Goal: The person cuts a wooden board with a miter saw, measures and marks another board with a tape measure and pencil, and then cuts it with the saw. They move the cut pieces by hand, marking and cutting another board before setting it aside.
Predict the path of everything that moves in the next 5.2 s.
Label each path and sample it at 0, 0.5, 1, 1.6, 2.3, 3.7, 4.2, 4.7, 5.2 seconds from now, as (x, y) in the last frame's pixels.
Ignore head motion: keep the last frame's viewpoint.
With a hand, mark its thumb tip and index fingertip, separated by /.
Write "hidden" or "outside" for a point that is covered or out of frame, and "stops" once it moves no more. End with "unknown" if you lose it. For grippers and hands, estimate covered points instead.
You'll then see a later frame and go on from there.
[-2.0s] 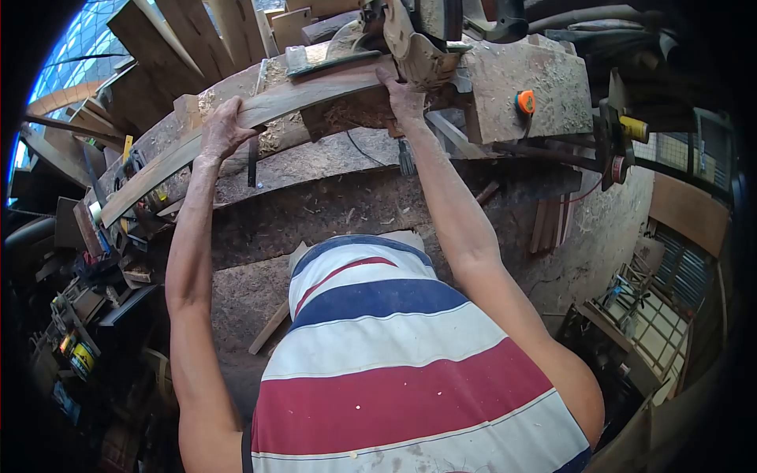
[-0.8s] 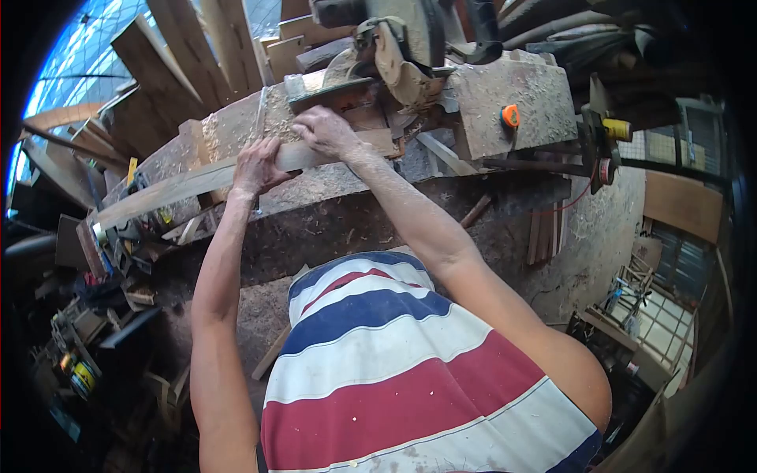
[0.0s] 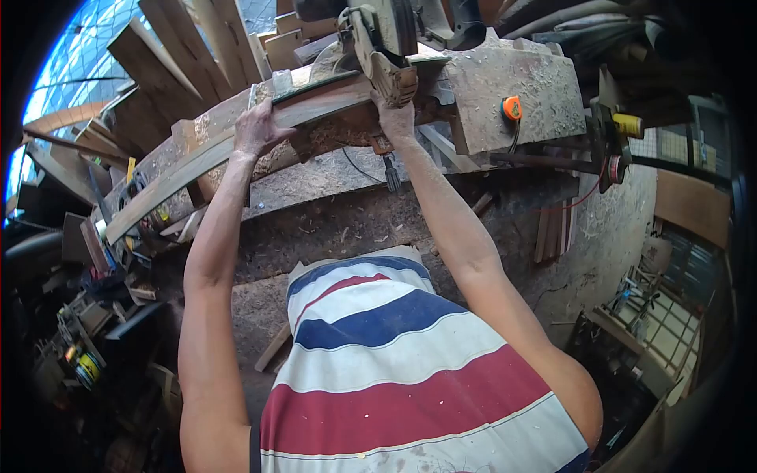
long wooden board: (234, 140) (222, 143) (218, 146) (215, 148) (222, 145) (208, 153) (210, 153) stops
miter saw: (388, 35) (388, 35) (372, 47) (372, 68) (373, 60) (370, 52) (369, 61) (372, 65) (377, 68)
right hand: (373, 99)/(382, 92) outside outside (460, 25)/(453, 33) outside/(449, 15) outside (483, 29)/(454, 54) (482, 43)/(450, 42) (484, 56)/(454, 46)

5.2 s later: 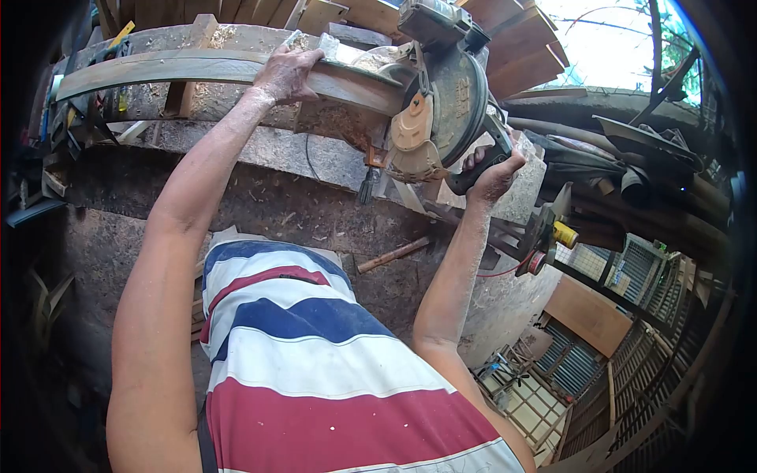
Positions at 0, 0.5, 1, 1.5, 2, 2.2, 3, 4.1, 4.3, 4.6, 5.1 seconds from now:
long wooden board: (231, 67) (219, 68) (203, 67) (212, 66) (214, 66) (214, 67) (227, 66) (229, 62) (230, 65) (231, 170) (261, 213)
miter saw: (442, 104) (433, 104) (426, 103) (433, 107) (424, 108) (422, 106) (419, 108) (463, 66) stops
left hand: (315, 97)/(321, 55) (316, 99)/(319, 61) (315, 98)/(317, 62) (314, 97)/(320, 59) (313, 96)/(321, 57) (317, 95)/(323, 55) (313, 95)/(324, 58) (265, 103)/(272, 38) (218, 86)/(222, 51) (214, 183)/(221, 156) (250, 225)/(260, 203)
right hand: (522, 150)/(501, 126) (506, 157)/(492, 135) (493, 159)/(489, 146) (514, 152)/(502, 133) (491, 163)/(468, 157) (485, 163)/(469, 149) (477, 169)/(473, 149) (327, 123)/(344, 89) (337, 119)/(351, 91) (340, 211)/(355, 181) (353, 241)/(365, 223)

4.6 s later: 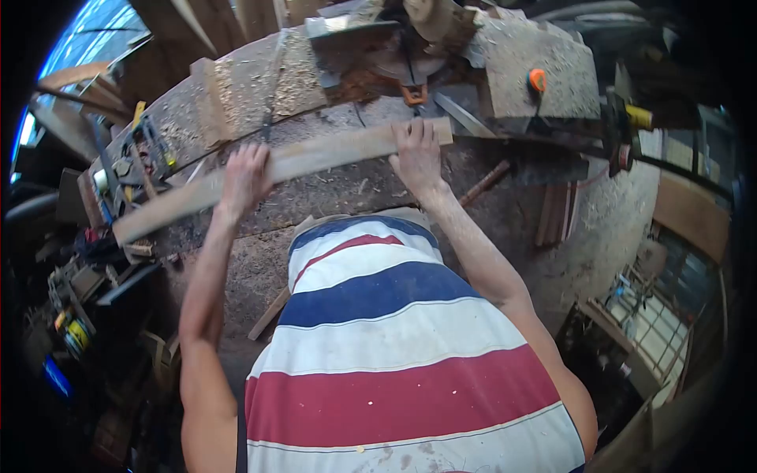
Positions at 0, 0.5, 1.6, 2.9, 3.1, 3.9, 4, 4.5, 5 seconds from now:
long wooden board: (284, 162) (326, 190) (328, 191) (345, 183) stops
orange and teal tape measure: (536, 80) (536, 80) (536, 80) (314, 229) (304, 239) (111, 228) (112, 218) (109, 204) (94, 246)
left hand: (272, 178)/(267, 153) (325, 204)/(325, 180) (343, 203)/(341, 192) (315, 246)/(311, 227) (302, 252)/(296, 233) (110, 205)/(114, 209) (112, 196)/(114, 201) (109, 181)/(111, 186) (107, 221)/(109, 225)
right hand: (397, 156)/(398, 122) (431, 185)/(435, 162) (534, 107)/(549, 98) (359, 202)/(356, 208) (336, 214)/(334, 221) (352, 225)/(353, 229) (348, 245)/(350, 248) (326, 263)/(329, 268) (179, 209)/(188, 191)

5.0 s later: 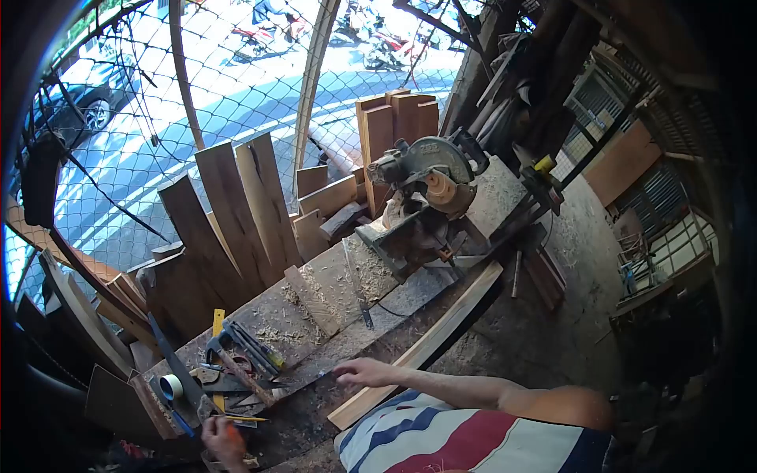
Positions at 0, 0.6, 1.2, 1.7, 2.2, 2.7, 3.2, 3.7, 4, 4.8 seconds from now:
orange and teal tape measure: (232, 436) (420, 364) (468, 337) (454, 338) (419, 354) stops
yellow pencil: (242, 417) (427, 330) hidden hidden (505, 259) (478, 318) (462, 316) stops
left hand: (222, 419)/(226, 423) (401, 341)/(397, 340) (463, 323)/(448, 317) (450, 342)/(438, 341) (422, 352)/(414, 356) stops
right hand: (340, 381)/(334, 370) (435, 326)/(431, 335) (468, 332)/(465, 337) (481, 296)/(483, 299) (496, 264)/(497, 269) (472, 321)/(467, 322) (458, 322)/(454, 322) stops

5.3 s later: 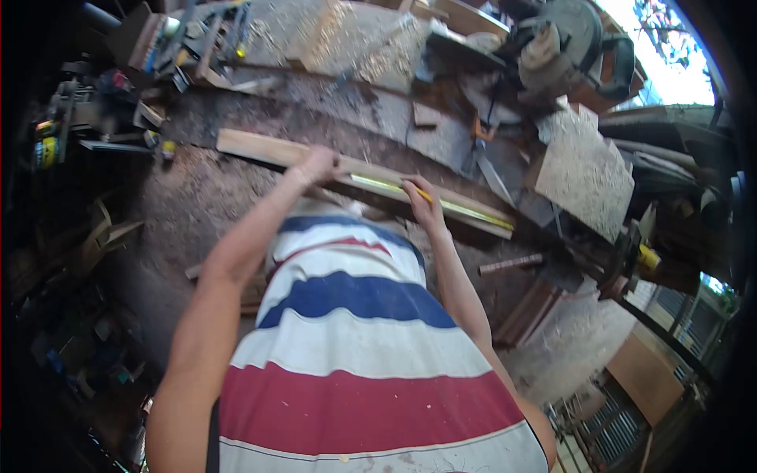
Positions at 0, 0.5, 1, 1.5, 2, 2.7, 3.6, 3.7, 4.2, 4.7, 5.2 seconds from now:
long wooden board: (369, 177) (369, 177) (369, 177) (357, 184) (373, 186) (448, 85) (444, 87) (448, 84) (464, 73) (459, 75) (429, 52)
miter saw: (558, 47) (558, 47) (558, 47) (558, 47) (558, 47) (558, 47) (558, 47) (558, 47) (558, 47) (559, 48) (549, 74)
orange and teal tape measure: (334, 170) (330, 194) (255, 48) (265, 38) (265, 38) (265, 38) (265, 38) (265, 38) (265, 38) (265, 38) hidden
yellow pencil: (421, 193) (337, 183) (347, 49) (331, 40) (331, 40) hidden hidden hidden hidden hidden hidden
left hand: (346, 173)/(333, 167) (338, 190)/(337, 192) (275, 39)/(265, 25) (274, 144)/(277, 111) (301, 162)/(310, 144) (373, 63)/(392, 38) (384, 64)/(398, 37) (389, 61)/(403, 34) (414, 61)/(420, 34) (418, 62)/(421, 35) (421, 62)/(444, 34)
right hand: (407, 184)/(404, 179) (330, 168)/(330, 166) (331, 56)/(342, 70) (389, 174)/(397, 166) (461, 217)/(470, 200) (547, 142)/(550, 127) (548, 149)/(543, 164) (546, 143)/(537, 157) (560, 112)/(550, 127) (619, 38)/(619, 45) (611, 86)/(603, 90)

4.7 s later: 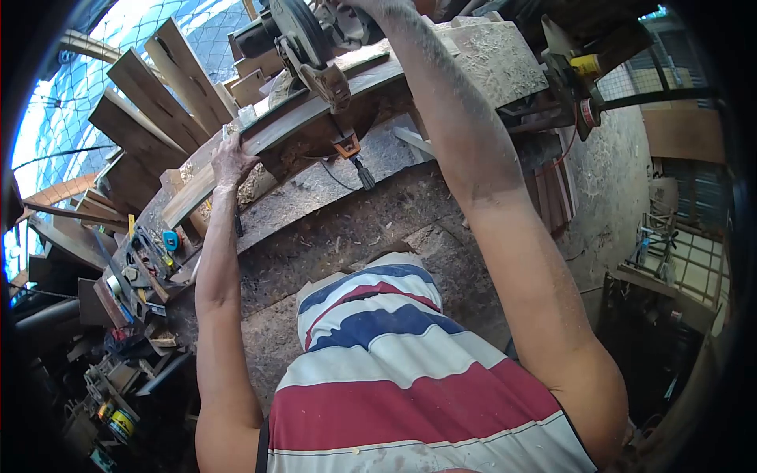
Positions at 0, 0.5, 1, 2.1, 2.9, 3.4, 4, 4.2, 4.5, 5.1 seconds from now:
long wooden board: (302, 114) (280, 124) (250, 141) (257, 141) (246, 143) stops
miter saw: (307, 41) (321, 74) (319, 76) (319, 75) (319, 75) (321, 77) (324, 79) stops
left hand: (260, 158)/(239, 140) (259, 158)/(248, 123) (261, 159)/(248, 127) (268, 149)/(251, 115) (289, 136)/(265, 105) (287, 133)/(266, 107) (287, 134)/(267, 107) (286, 132)/(269, 109) stops
right hand: outside (360, 24)/(370, 25) (356, 28)/(370, 23) (359, 31)/(370, 33) (372, 20)/(360, 35) (371, 27)/(362, 34) (377, 31)/(366, 34) (384, 35)/(370, 37) (391, 36)/(370, 41) (391, 37)/(364, 45)

